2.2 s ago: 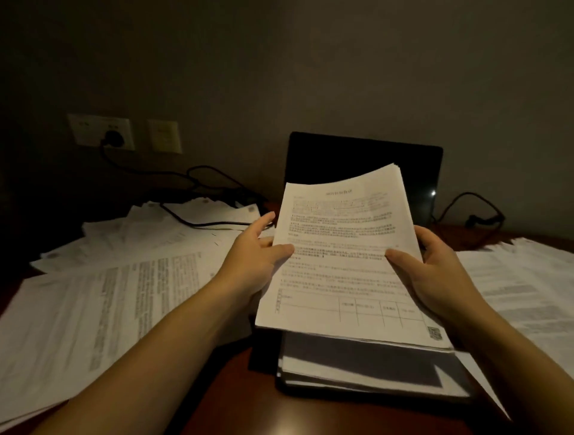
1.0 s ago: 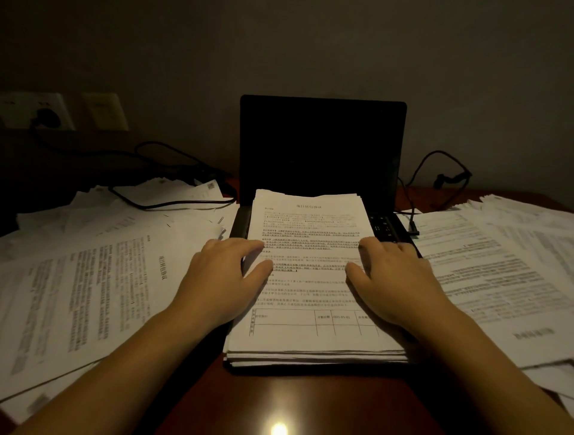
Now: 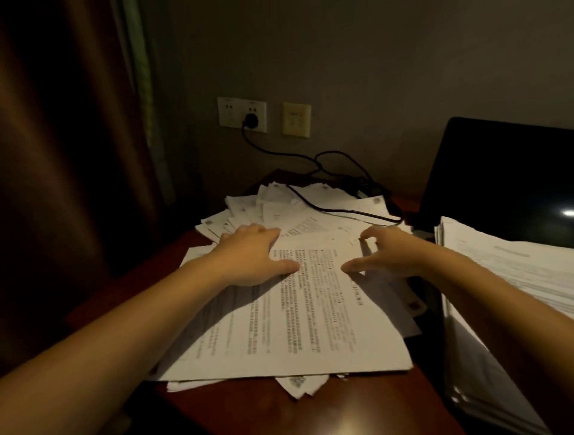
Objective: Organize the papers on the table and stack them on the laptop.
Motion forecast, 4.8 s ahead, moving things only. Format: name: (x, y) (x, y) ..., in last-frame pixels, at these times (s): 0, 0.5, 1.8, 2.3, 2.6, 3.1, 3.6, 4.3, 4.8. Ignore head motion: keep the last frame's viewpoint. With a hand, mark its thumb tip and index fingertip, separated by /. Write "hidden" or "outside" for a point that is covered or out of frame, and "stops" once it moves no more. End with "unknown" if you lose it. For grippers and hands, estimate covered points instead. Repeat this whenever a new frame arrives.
sheaf of printed papers: (287, 309) (292, 313) (348, 153) (343, 167) (360, 185) (512, 248) (555, 323) (539, 317) (539, 317)
left hand: (299, 263)/(280, 228) (315, 256)/(289, 232) (280, 116)/(271, 116) (283, 176)/(287, 175) (295, 187)/(305, 182) (434, 230)/(445, 222) (481, 293)/(487, 259) (494, 303)/(470, 269) (401, 271)/(385, 237)
right hand: (338, 270)/(357, 240) (338, 263)/(366, 246) (418, 137)/(421, 122) (393, 167)/(405, 148) (410, 193)/(408, 182) outside outside outside (450, 298)/(452, 259)

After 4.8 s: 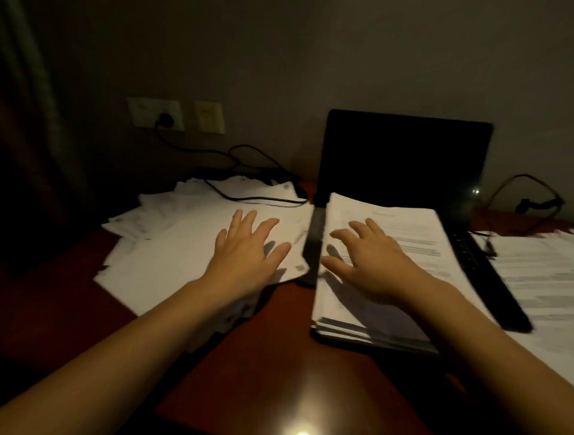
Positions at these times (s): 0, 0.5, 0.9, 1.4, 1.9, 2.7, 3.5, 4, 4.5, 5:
sheaf of papers with ragged blank sheet: (193, 260) (228, 283) (227, 286) (215, 240) (245, 272) (233, 168) (249, 187) (249, 194) (241, 161) (221, 172)
left hand: (286, 240)/(277, 214) (216, 262)/(203, 230) (202, 230)/(192, 220) (168, 206)/(167, 205) (210, 232)/(206, 227) (149, 132)/(154, 138) (165, 126)/(189, 127) (198, 176)/(210, 175) (183, 141)/(154, 124) (161, 161)/(159, 152)
right hand: (321, 255)/(329, 226) (245, 256)/(260, 241) (234, 259)/(252, 232) (249, 233)/(282, 200) (270, 233)/(283, 222) (296, 156)/(302, 158) (306, 153)/(305, 152) (297, 157)/(293, 151) (276, 152)/(285, 140) (253, 187)/(254, 164)

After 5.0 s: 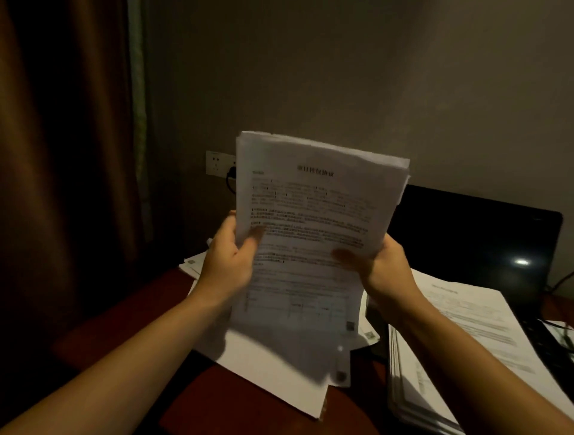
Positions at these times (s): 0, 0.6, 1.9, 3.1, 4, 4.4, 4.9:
sheaf of papers with ragged blank sheet: (309, 238) (332, 233) (462, 354) (469, 344) stops
sheaf of papers with blank backs: (274, 359) (274, 359) (274, 359) (274, 359) (259, 352) (284, 345) (305, 313)
left hand: (262, 223)/(261, 215) (273, 239)/(283, 238) (413, 328)/(415, 309) (283, 308)/(272, 279) (246, 285)/(240, 262) (257, 278)/(255, 274) (250, 239)/(258, 239)
right hand: (335, 254)/(338, 233) (359, 253)/(359, 236) (518, 356)/(524, 339) (310, 314)/(318, 302) (320, 308)/(347, 269) (331, 295)/(349, 283) (360, 287)/(360, 286)

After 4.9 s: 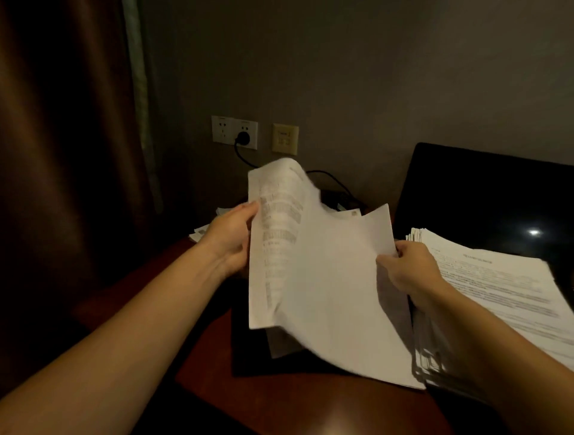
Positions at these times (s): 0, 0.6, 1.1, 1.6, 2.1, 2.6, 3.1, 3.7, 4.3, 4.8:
sheaf of papers with blank backs: (327, 278) (339, 209) (345, 234) (343, 190) (374, 202) (477, 288) (492, 325) (480, 302) stops
sheaf of printed papers: hidden (338, 279) (338, 279) (338, 279) (338, 279) (338, 279) (338, 279) (338, 279) (338, 279) (289, 310)
left hand: (265, 203)/(273, 204) (285, 144)/(309, 147) (277, 182)/(284, 194) (307, 155)/(284, 140) (320, 217)/(321, 210) (415, 259)/(399, 223) (456, 307)/(465, 280) (473, 318)/(474, 282) (334, 261)/(313, 232) (302, 293)/(295, 257)
right hand: (381, 253)/(380, 253) (403, 207)/(401, 207) (422, 179)/(401, 198) (378, 184)/(389, 160) (418, 222)/(416, 205) (546, 293)/(559, 259) (558, 326)/(555, 300) (538, 327)/(550, 321) (389, 279)/(396, 236) (315, 286)/(320, 257)

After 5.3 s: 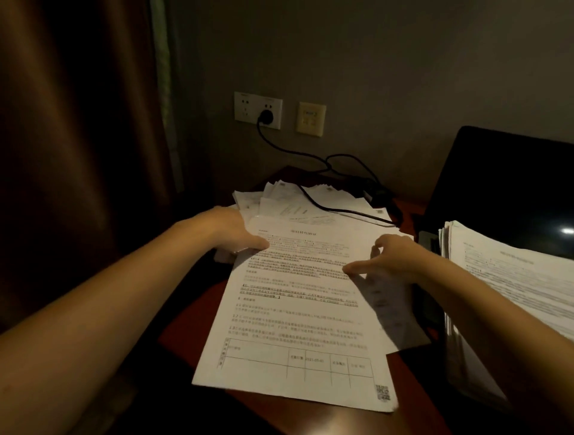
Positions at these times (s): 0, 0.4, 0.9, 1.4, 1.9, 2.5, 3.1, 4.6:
sheaf of printed papers: (300, 305) (298, 305) (269, 276) (284, 241) (346, 157) (359, 181) (517, 265) (516, 304)
left hand: (275, 247)/(249, 235) (269, 247)/(261, 239) (254, 218)/(252, 212) (245, 188)/(245, 183) (280, 143)/(286, 144) (298, 198)/(302, 194) (440, 250)/(443, 233) (475, 290)/(468, 281)
right hand: (342, 269)/(373, 258) (338, 273)/(360, 259) (334, 254)/(348, 253) (343, 220)/(353, 201) (413, 149)/(408, 146) (388, 213)/(389, 198) outside outside

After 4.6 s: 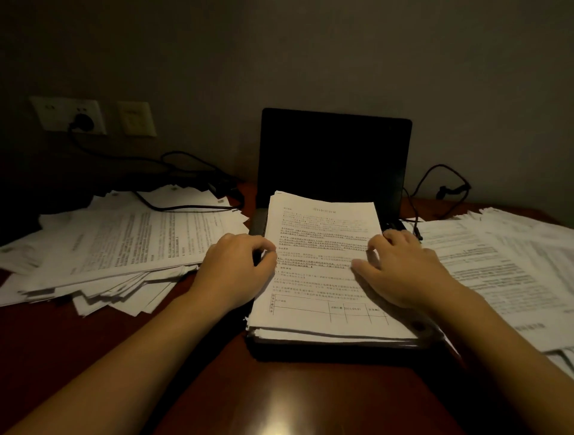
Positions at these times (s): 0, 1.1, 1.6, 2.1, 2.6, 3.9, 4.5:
sheaf of printed papers: (130, 244) (156, 275) (157, 292) (162, 306) (145, 258) (159, 160) (172, 153)
fanned pile of loose papers: (117, 274) (70, 294) (97, 299) stops
left hand: (277, 249)/(278, 243) (139, 283)/(140, 249) (136, 249)/(138, 224) (139, 256)/(131, 235) (113, 197)/(108, 161) (77, 188)/(79, 184) (101, 185)/(111, 180)
right hand: (351, 256)/(364, 241) (166, 229)/(170, 219) (157, 250)/(172, 224) (146, 252)/(153, 218) (144, 201)/(139, 194) (184, 193)/(207, 165) (206, 177)/(204, 157)

